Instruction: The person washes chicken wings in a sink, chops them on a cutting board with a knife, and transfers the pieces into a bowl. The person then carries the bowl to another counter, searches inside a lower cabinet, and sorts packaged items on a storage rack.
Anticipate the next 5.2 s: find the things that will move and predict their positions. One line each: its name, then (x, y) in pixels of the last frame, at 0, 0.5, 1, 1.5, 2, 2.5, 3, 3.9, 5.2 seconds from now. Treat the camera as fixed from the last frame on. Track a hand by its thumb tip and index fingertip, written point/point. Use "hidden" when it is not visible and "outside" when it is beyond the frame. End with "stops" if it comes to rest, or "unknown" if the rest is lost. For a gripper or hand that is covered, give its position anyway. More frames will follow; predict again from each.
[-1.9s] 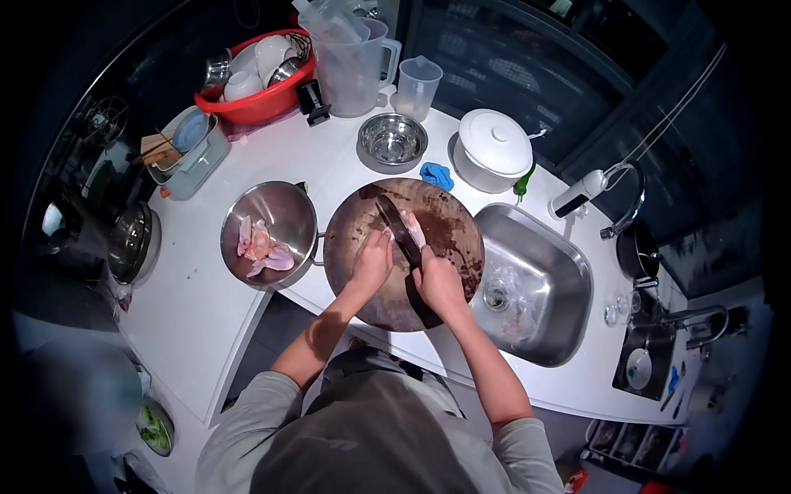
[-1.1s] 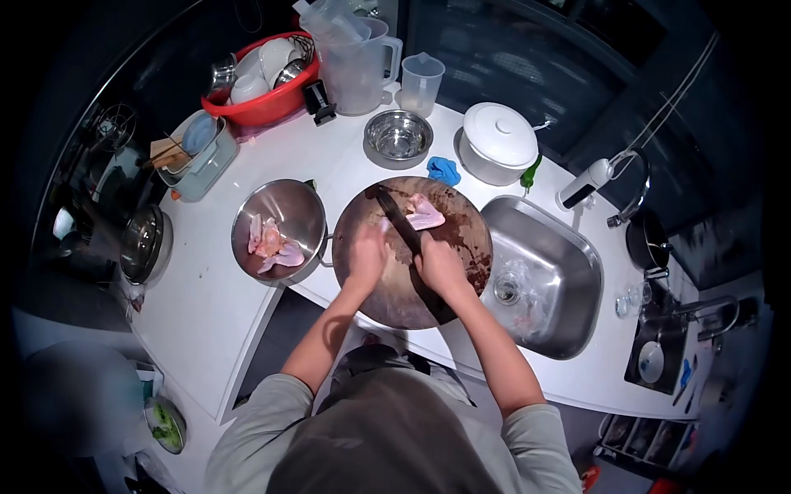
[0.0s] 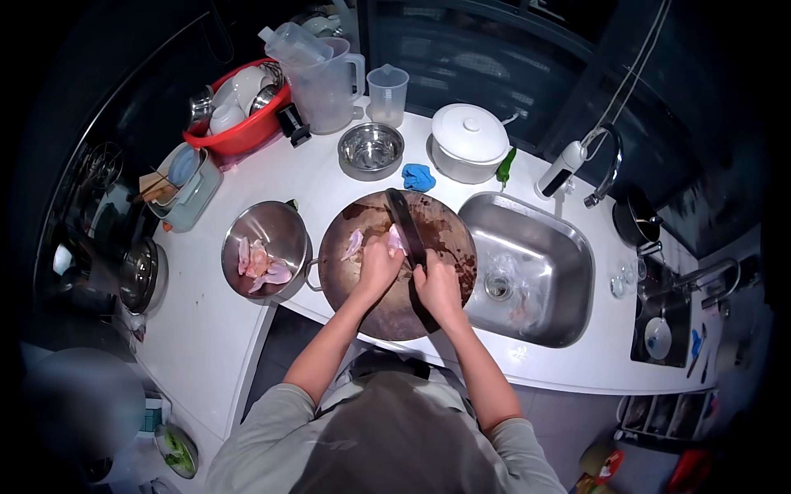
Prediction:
dark steel cleaver: (405, 227) (390, 211) (390, 214) (383, 210) (390, 201) (401, 228) (451, 245) (440, 224) (435, 236)
raw chicken wing: (397, 240) (412, 231) (409, 233) (413, 230) (397, 234) (413, 231) (410, 229) (410, 229) (272, 243)
chicken drumette piece: hidden hidden hidden hidden hidden (394, 244) (364, 235) (373, 240) (268, 252)
left hand: (398, 251)/(392, 239) (395, 246)/(393, 241) (393, 245)/(391, 237) (389, 246)/(387, 243) (393, 246)/(393, 238) (394, 249)/(396, 239) (363, 244)/(357, 232) (370, 246)/(370, 238) (267, 248)/(272, 239)
right hand: (421, 268)/(426, 254) (401, 248)/(410, 244) (406, 250)/(414, 245) (400, 245)/(404, 242) (403, 229)/(409, 226) (418, 261)/(424, 256) (463, 274)/(468, 254) (429, 260)/(437, 237) (283, 247)/(274, 240)

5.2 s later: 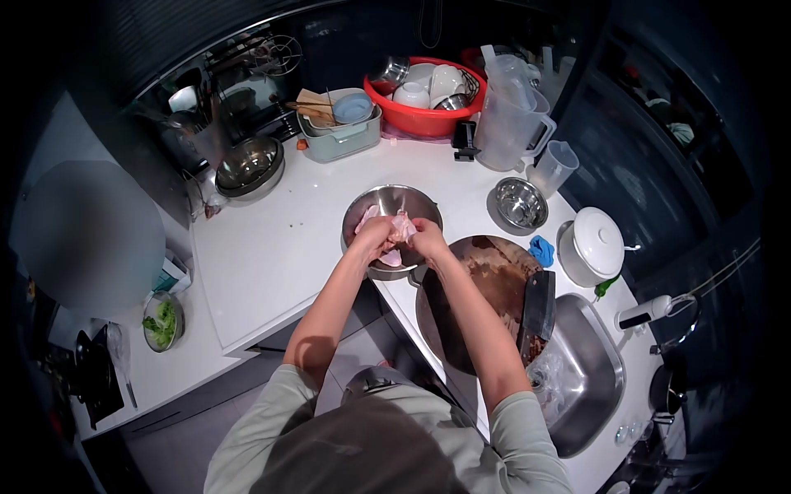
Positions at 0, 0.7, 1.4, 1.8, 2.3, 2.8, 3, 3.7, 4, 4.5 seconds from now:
dark steel cleaver: (538, 309) (538, 309) (538, 309) (541, 307) (537, 309) (503, 288) (503, 277) (503, 274) (501, 313) (511, 321)
raw chicken wing: (391, 258) (391, 254) (456, 220) (517, 284) (511, 291) (513, 296) (510, 294) (512, 295) (516, 296) (519, 288)
left hand: (397, 228)/(405, 224) (375, 241)/(374, 243) (438, 222)/(442, 214) (496, 291)/(500, 284) (484, 297)/(486, 288) (483, 297)/(485, 290) (483, 296)/(488, 288) (483, 292)/(488, 284) (481, 289)/(485, 280) (447, 230)/(449, 219)
right hand: (409, 237)/(404, 225) (429, 247)/(422, 237) (481, 238)/(469, 240) (512, 346)/(534, 330) (532, 340)/(540, 337) (498, 328)/(508, 325) (498, 313)/(506, 314) (499, 306)/(511, 300) (498, 348)/(510, 343) (509, 356)/(513, 354)

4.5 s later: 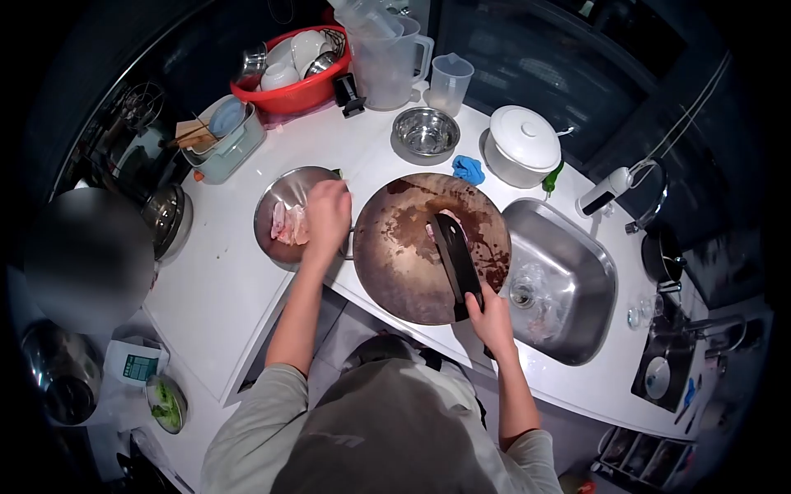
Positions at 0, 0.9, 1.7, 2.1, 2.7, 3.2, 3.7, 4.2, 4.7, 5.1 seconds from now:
dark steel cleaver: (456, 257) (474, 231) (449, 204) (451, 197) (462, 255) (514, 265) (492, 223) (450, 208) (468, 232) (468, 232)
large steel mixing bowl: (297, 217) (297, 217) (297, 217) (297, 217) (297, 217) (297, 217) (297, 217) (297, 217) (305, 215) (417, 195)
raw chicken wing: (450, 220) (453, 239) (460, 229) (446, 232) (458, 247) (457, 240) (462, 251) (318, 216) (321, 224) hidden
left hand: (345, 194)/(344, 181) (446, 241)/(440, 223) (439, 241)/(441, 227) (440, 244)/(441, 227) (437, 245)/(437, 236) (439, 240)/(436, 233) (461, 263)/(455, 251) (316, 232)/(307, 220) (286, 252)/(284, 237) (371, 224)/(361, 188)
right hand: (470, 294)/(474, 290) (473, 274)/(480, 271) (457, 239)/(465, 238) (458, 231)/(466, 231) (469, 291)/(477, 289) (514, 305)/(521, 293) (497, 261)/(498, 244) (466, 248)/(459, 231) (379, 236)/(385, 199) (386, 188)/(433, 165)

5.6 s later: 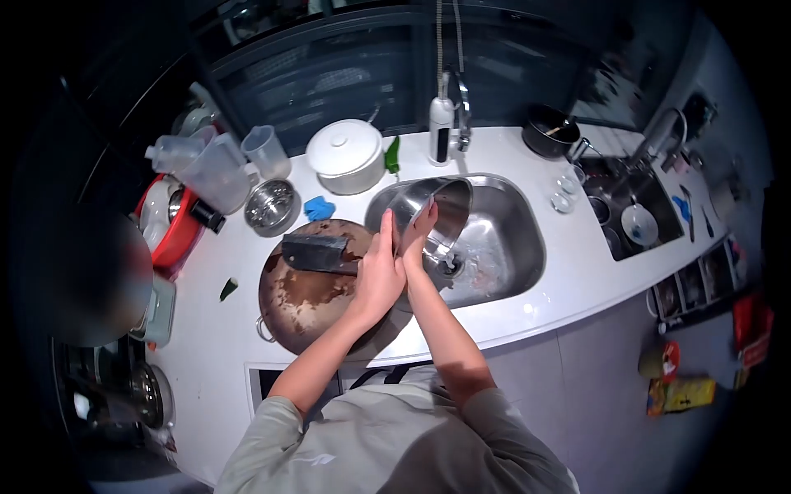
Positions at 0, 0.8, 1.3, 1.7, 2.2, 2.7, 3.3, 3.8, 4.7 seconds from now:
large steel mixing bowl: (428, 222) (427, 218) (280, 334) outside outside hidden hidden hidden hidden
left hand: (392, 258)/(385, 209) (395, 254)/(382, 225) (295, 388)/(279, 373) outside outside unknown
right hand: (407, 206)/(426, 194) (391, 220)/(415, 195) (281, 274)/(268, 254) outside unknown

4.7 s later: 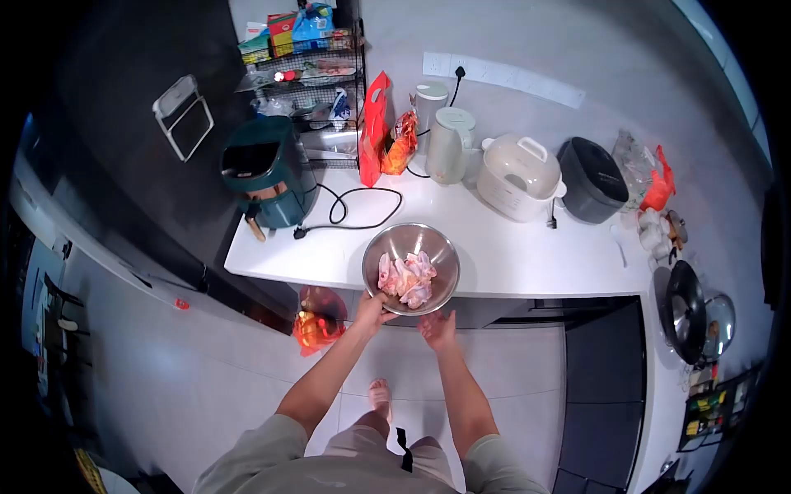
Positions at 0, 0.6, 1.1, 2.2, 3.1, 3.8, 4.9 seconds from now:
large steel mixing bowl: (410, 269) (412, 242) (409, 241) (409, 241) (409, 241) hidden hidden
black-framed glass cabinet door: (455, 312) (435, 312) (474, 358) (522, 359) stops
left hand: (388, 297)/(386, 283) (391, 261)/(387, 257) (403, 307)/(405, 309) (457, 331)/(456, 332) (458, 316)/(453, 320) (454, 315)/(454, 307) (422, 305)/(424, 299)
right hand: (453, 309)/(433, 306) (434, 304)/(415, 297) (474, 389)/(459, 397) (471, 366)/(476, 358) (465, 358)/(467, 353) (468, 313)/(469, 311) (463, 320)/(463, 314)

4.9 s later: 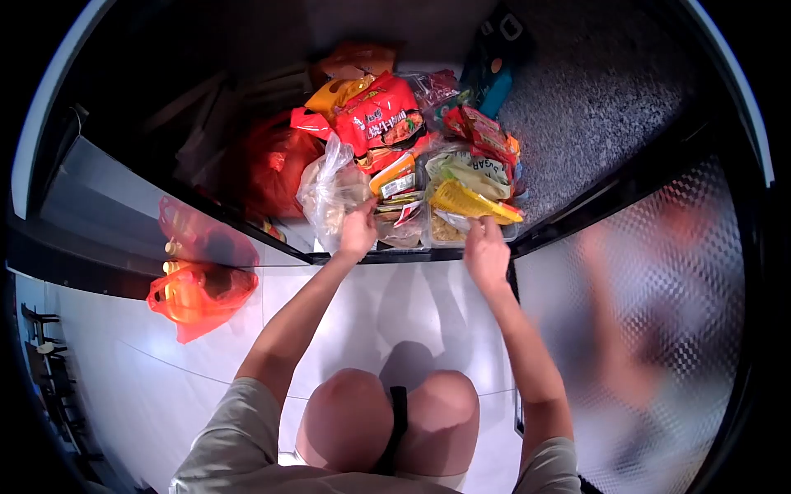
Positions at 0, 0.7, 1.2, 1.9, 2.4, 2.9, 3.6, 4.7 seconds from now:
white packet with purple label: (455, 222) (470, 228) stops
bunch of seasoning sachets: (398, 198) (403, 199) (398, 204) (396, 212) (402, 211) (402, 203) (430, 224) (430, 224)
left hand: (371, 211)/(375, 197) (388, 206)/(389, 202) (381, 219)/(379, 218) (367, 214)/(365, 216) (385, 221)/(377, 206) (402, 236)/(388, 193) (440, 209)/(445, 162) (473, 160)/(467, 157)
right hand: (474, 239)/(474, 222) (404, 250)/(402, 232) (390, 238)/(403, 210) (405, 241)/(415, 228) (408, 238)/(422, 215) (410, 244)/(412, 241) (430, 246)/(430, 238) (448, 244)/(458, 227)

